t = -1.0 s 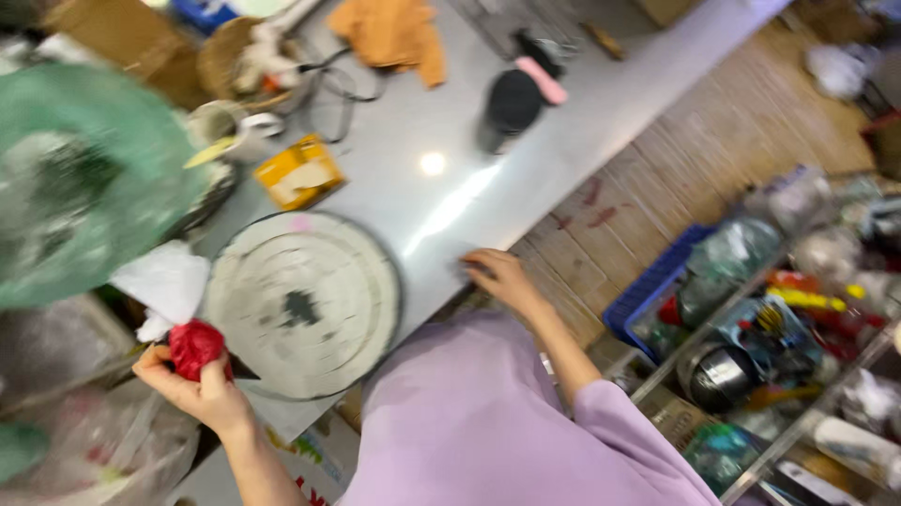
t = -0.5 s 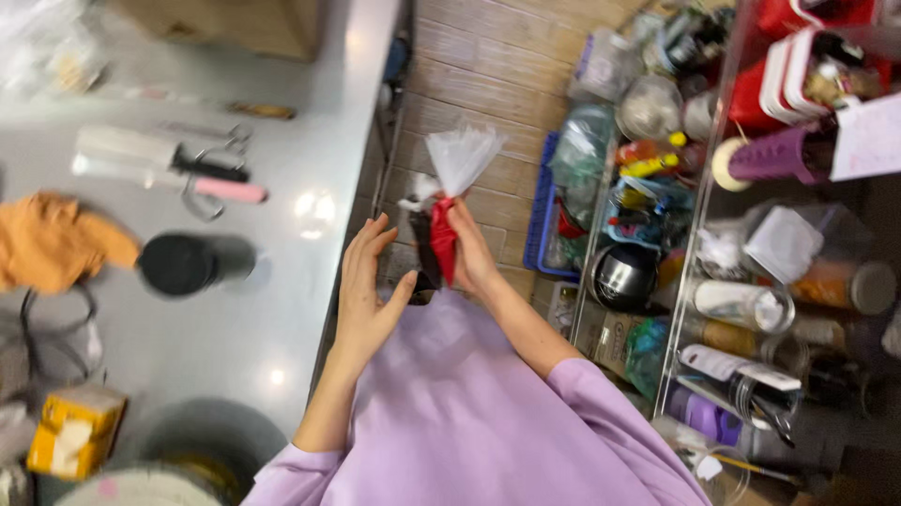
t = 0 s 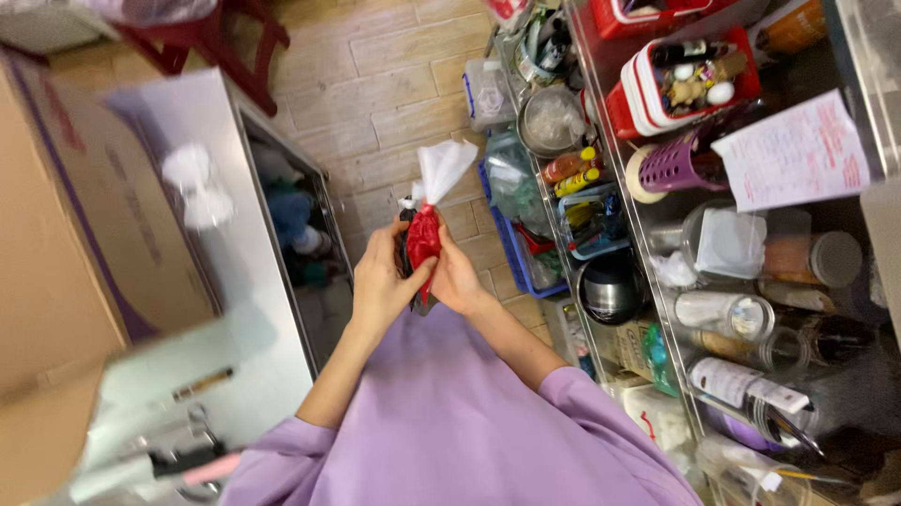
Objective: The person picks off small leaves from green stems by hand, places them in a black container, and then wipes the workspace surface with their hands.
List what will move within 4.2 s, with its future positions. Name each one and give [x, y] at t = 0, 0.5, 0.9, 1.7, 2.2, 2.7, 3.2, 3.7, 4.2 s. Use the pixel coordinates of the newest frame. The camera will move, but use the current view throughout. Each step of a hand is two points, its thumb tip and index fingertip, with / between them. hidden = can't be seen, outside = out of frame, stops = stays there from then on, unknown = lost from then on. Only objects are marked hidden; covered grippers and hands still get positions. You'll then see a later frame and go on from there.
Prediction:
red and black piping bags: [424, 231] [522, 73] [426, 13] [426, 13] [426, 13] hidden hidden hidden hidden
small purple-handled spatula: hidden hidden hidden [513, 83] [564, 130] [640, 200] [622, 126] hidden hidden
left hand: [431, 259]/[403, 220] [424, 252]/[411, 218] [406, 284]/[396, 259] [402, 289]/[394, 267] [432, 280]/[427, 261] [467, 278]/[468, 255] [428, 277]/[424, 255] [374, 268]/[364, 244] [268, 360]/[237, 342]
right hand: [446, 229]/[423, 209] [559, 87]/[530, 87] [491, 195]/[499, 178] [499, 101]/[506, 105] [477, 111]/[480, 109] [662, 208]/[669, 203] [644, 94]/[667, 78] [406, 216]/[402, 203] [307, 335]/[291, 326]

